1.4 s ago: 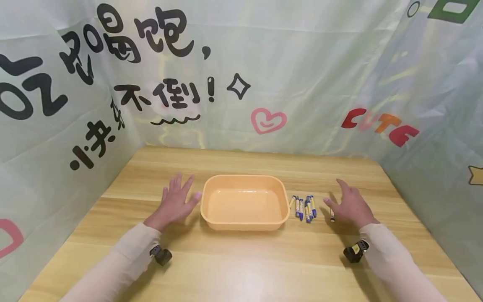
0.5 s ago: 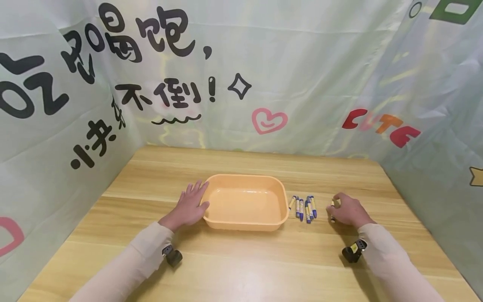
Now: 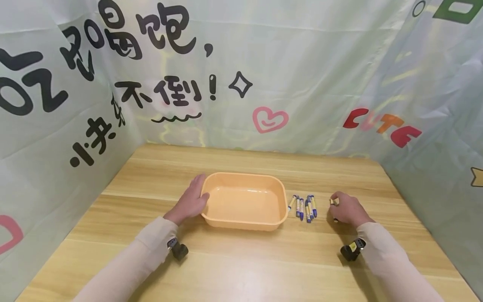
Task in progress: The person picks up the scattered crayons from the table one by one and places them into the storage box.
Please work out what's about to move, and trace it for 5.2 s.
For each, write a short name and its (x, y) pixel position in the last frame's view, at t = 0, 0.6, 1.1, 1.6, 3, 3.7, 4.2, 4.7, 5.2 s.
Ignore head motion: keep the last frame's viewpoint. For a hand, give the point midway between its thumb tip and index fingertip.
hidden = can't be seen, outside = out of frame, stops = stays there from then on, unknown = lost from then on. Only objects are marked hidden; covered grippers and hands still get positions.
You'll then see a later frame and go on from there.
black crayon with yellow wrapper: (334, 210) (329, 200) (317, 190) (303, 184) (267, 190) (261, 199) (258, 203) stops
right hand: (338, 204) (331, 193) (318, 183) (305, 176) (269, 187) (265, 193) (268, 183) (292, 179) (314, 195)

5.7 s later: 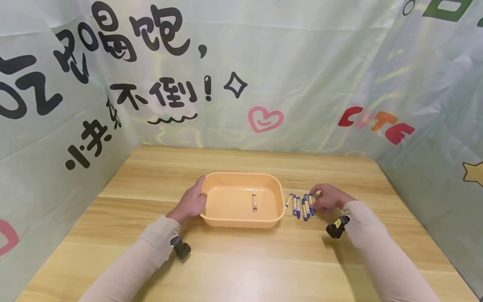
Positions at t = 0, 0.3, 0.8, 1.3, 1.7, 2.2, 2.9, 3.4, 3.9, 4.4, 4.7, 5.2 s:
blue crayon with yellow wrapper: (311, 205) (313, 203) (314, 197) (307, 190) (300, 184) (290, 180) (271, 182) (260, 187) (252, 193) (250, 196) (230, 202) (230, 202)
right hand: (315, 203) (317, 200) (316, 191) (309, 184) (302, 178) (292, 174) (273, 175) (261, 181) (253, 188) (251, 192) (251, 191) (257, 183)

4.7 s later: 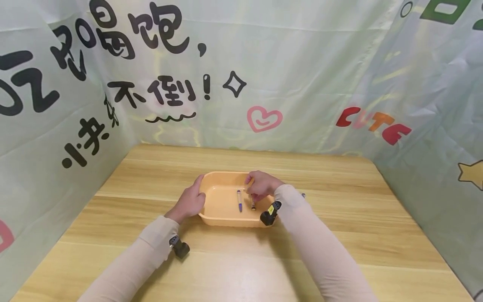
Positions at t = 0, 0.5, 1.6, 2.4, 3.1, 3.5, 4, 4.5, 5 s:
green crayon with yellow wrapper: (305, 203) (305, 203) (305, 203) (305, 203) (307, 205) (307, 197) (304, 189) (296, 187) (284, 184)
right hand: (250, 190) (255, 182) (305, 189) (307, 197) (310, 199) (312, 191) (306, 182) (297, 178) (286, 176)

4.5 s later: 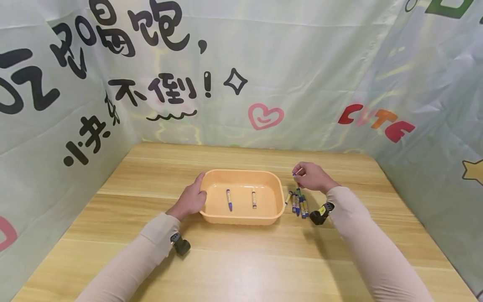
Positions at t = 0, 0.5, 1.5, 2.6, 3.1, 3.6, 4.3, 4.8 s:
green crayon with yellow wrapper: (297, 185) (286, 182) (260, 184) (234, 199) stops
right hand: (299, 176) (287, 174) (262, 176) (254, 182) (264, 175) (292, 176) (310, 203) (312, 206)

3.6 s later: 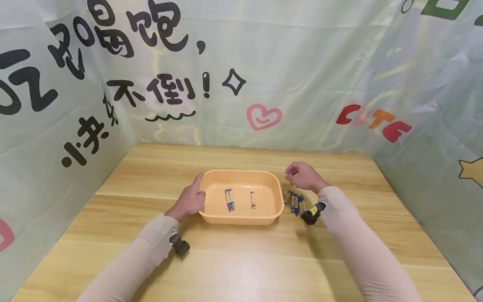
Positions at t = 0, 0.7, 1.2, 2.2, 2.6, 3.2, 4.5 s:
gray crayon with yellow wrapper: (303, 205) (303, 205) (305, 205) (299, 190) (289, 180) (279, 173) (245, 187)
right hand: (290, 176) (309, 203) (310, 205) (303, 186) (293, 176) (282, 169) (248, 182)

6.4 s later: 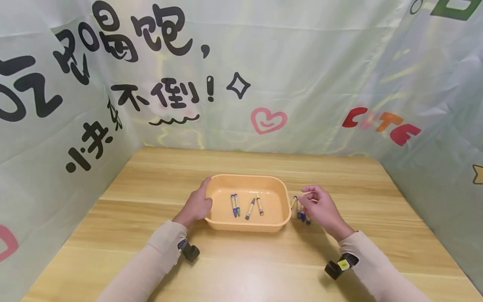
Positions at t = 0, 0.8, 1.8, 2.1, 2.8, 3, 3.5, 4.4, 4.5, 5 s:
dark blue crayon with yellow wrapper: (307, 215) (308, 211) (309, 208) (307, 201) (295, 189) (288, 188) (275, 185) (263, 194) stops
right hand: (304, 194) (307, 212) (312, 203) (310, 194) (298, 183) (291, 182) (276, 178) (262, 191) stops

